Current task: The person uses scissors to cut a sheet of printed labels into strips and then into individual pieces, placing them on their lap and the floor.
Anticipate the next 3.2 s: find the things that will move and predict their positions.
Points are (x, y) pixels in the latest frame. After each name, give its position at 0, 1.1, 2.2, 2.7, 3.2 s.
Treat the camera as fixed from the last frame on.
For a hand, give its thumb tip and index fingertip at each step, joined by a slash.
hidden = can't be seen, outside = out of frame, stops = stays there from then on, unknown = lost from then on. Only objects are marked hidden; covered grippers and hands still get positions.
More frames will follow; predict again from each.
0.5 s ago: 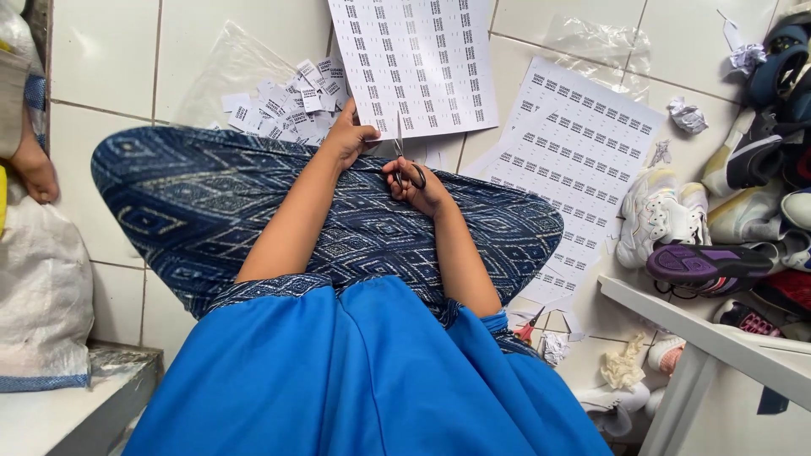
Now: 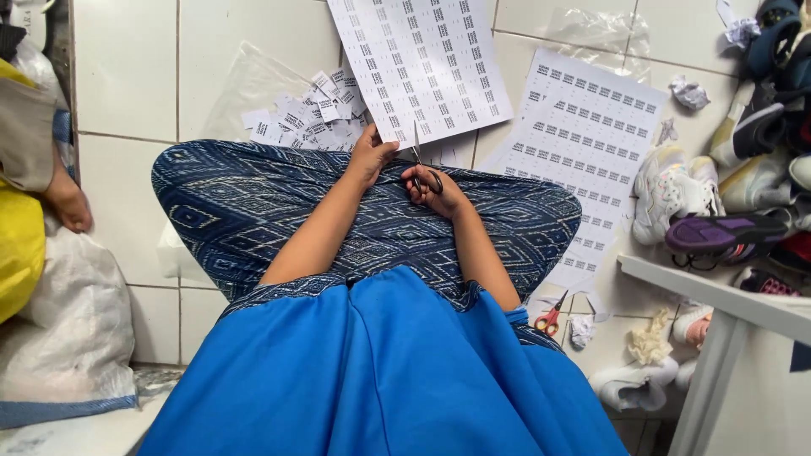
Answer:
white printed label sheet: (421, 65) (412, 71) (405, 90) (405, 95) (401, 114)
black-handled scissors: (422, 167) (414, 174) (411, 189) (412, 195) (409, 206)
left hand: (398, 142)/(387, 119) (392, 148)/(384, 130) (391, 161)/(385, 143) (391, 166)/(386, 149) (389, 175)/(385, 161)
right hand: (414, 163)/(403, 173) (406, 171)/(398, 181) (401, 187)/(396, 196) (402, 191)/(397, 199) (399, 207)/(394, 212)

